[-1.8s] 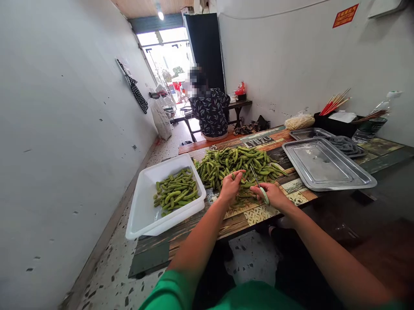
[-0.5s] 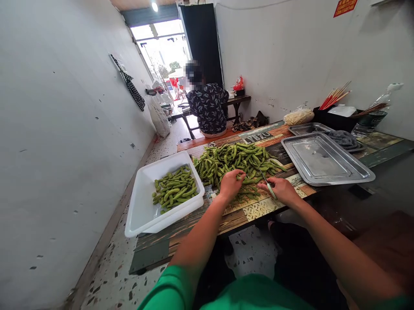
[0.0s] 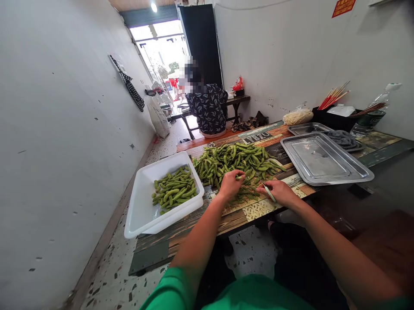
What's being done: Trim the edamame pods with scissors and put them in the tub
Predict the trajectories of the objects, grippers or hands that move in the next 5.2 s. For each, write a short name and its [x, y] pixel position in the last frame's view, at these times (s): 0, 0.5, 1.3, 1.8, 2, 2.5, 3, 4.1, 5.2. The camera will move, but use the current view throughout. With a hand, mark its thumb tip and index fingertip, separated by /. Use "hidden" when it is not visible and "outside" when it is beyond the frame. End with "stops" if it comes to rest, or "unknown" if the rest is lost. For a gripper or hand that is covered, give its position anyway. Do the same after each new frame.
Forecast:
scissors with pale green handles: [266, 189] [265, 187] [259, 190] [258, 185] [258, 185] [273, 178] [274, 180] [258, 183] [256, 184]
handful of green edamame pods: [241, 177] [243, 177] [230, 171] [239, 175] [239, 175] [241, 171] [249, 171] [241, 175] [240, 175]
left hand: [244, 176]/[246, 175] [248, 177]/[250, 176] [239, 166]/[235, 170] [245, 170]/[242, 174] [247, 172]/[242, 175] [248, 174]/[248, 171] [254, 174]/[252, 173] [250, 174]/[245, 180] [249, 170]/[245, 175]
right hand: [256, 188]/[262, 193] [255, 189]/[261, 192] [252, 189]/[253, 199] [247, 181]/[249, 191] [247, 181]/[251, 192] [267, 175]/[266, 183] [267, 176]/[265, 184] [246, 184]/[258, 193] [245, 184]/[252, 192]

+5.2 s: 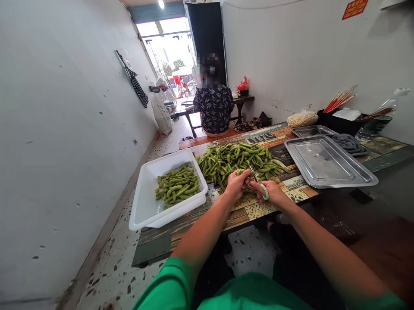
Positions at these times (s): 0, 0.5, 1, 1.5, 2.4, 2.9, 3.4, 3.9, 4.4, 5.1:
scissors with pale green handles: [259, 184] [269, 183] [269, 184] [259, 184] [260, 185] [259, 184] [270, 183] [267, 193] [264, 189] [259, 187]
handful of green edamame pods: hidden hidden hidden [240, 172] [240, 170] [239, 172] [249, 182] [246, 179] [247, 179] [241, 173]
left hand: [253, 170]/[248, 174] [185, 159]/[170, 148] [236, 173]/[238, 171] [246, 172]/[247, 172] [245, 166]/[236, 169] [248, 168]/[239, 172] [255, 182]/[248, 182] [253, 181]/[249, 185] [254, 180]/[253, 184] [249, 170]/[241, 174]
right hand: [248, 183]/[254, 191] [259, 182]/[262, 188] [259, 184]/[264, 190] [249, 185]/[257, 192] [249, 184]/[256, 192] [247, 183]/[254, 191] [259, 180]/[263, 188] [254, 193]/[261, 198] [252, 190]/[260, 197] [248, 186]/[254, 195]

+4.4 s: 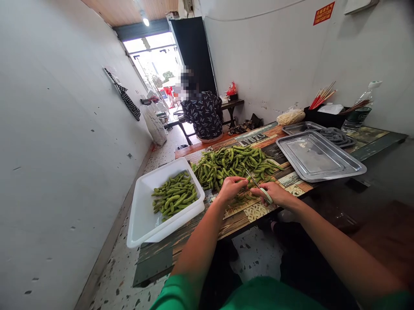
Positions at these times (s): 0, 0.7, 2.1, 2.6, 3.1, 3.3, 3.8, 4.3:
handful of green edamame pods: [243, 181] [237, 175] [236, 174] [241, 176] [236, 174] [235, 173] [238, 175] [180, 161]
left hand: [250, 181]/[249, 185] [244, 172]/[236, 177] [237, 176]/[240, 180] [248, 174]/[246, 180] [243, 170]/[241, 176] [239, 167]/[236, 173] [241, 168]/[238, 172] [186, 160]/[178, 152]
right hand: [249, 191]/[257, 197] [244, 187]/[252, 196] [256, 186]/[258, 191] [249, 189]/[254, 194] [247, 187]/[254, 194] [247, 188]/[250, 196] [246, 183]/[250, 191] [251, 184]/[254, 192]

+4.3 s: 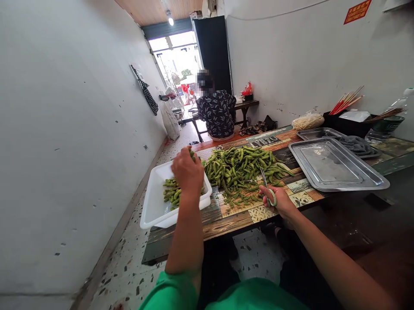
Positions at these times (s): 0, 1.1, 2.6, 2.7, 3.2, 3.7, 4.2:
scissors with pale green handles: [268, 189] [263, 189] [259, 188] [259, 186] [263, 185] [265, 189] [262, 192]
left hand: [198, 155]/[192, 147] [234, 171]/[237, 170] [244, 168]/[240, 169] [245, 169]/[241, 170] [238, 167]/[237, 169] [237, 183]/[242, 180] [241, 173]/[242, 171]
right hand: [259, 185]/[260, 194] [252, 190]/[257, 195] [248, 185]/[252, 193] [247, 184]/[252, 192] [252, 182]/[255, 192] [255, 188]/[258, 195] [251, 192]/[255, 197]

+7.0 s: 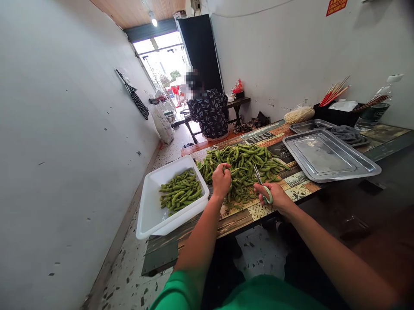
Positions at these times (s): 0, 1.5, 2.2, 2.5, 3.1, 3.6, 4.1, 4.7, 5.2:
handful of green edamame pods: [226, 169] [233, 173] [232, 171] [228, 169] [235, 183] [232, 174] [228, 171] [181, 172] hidden
left hand: [229, 169]/[231, 168] [237, 164]/[235, 171] [228, 165]/[230, 168] [233, 170]/[232, 170] [236, 193]/[240, 191] [241, 177]/[238, 176] [227, 161]/[231, 164] [186, 171]/[187, 171] [185, 178]/[188, 178]
right hand: [252, 184]/[256, 191] [249, 188]/[251, 196] [249, 184]/[253, 193] [252, 185]/[255, 193] [256, 189]/[258, 195] [254, 193]/[259, 196] stops

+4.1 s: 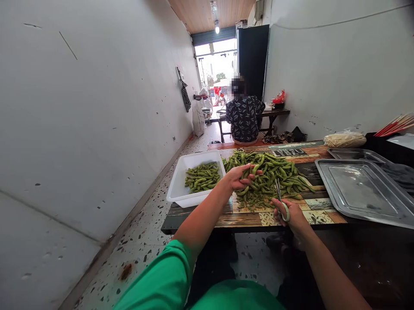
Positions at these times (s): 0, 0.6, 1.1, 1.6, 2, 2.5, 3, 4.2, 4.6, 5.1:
handful of green edamame pods: [251, 172] [210, 162] hidden hidden hidden hidden hidden hidden hidden hidden
handful of green edamame pods: hidden hidden hidden [231, 169] [264, 182] [264, 188] [263, 186] [260, 180] [253, 183] [255, 178]
left hand: [253, 164]/[256, 167] [214, 162]/[215, 163] [211, 168]/[213, 169] [236, 166]/[237, 164] [269, 183]/[266, 184] [269, 190]/[266, 193] [267, 187]/[267, 187] [263, 179]/[259, 180] [253, 186]/[257, 183] [259, 180]/[258, 181]

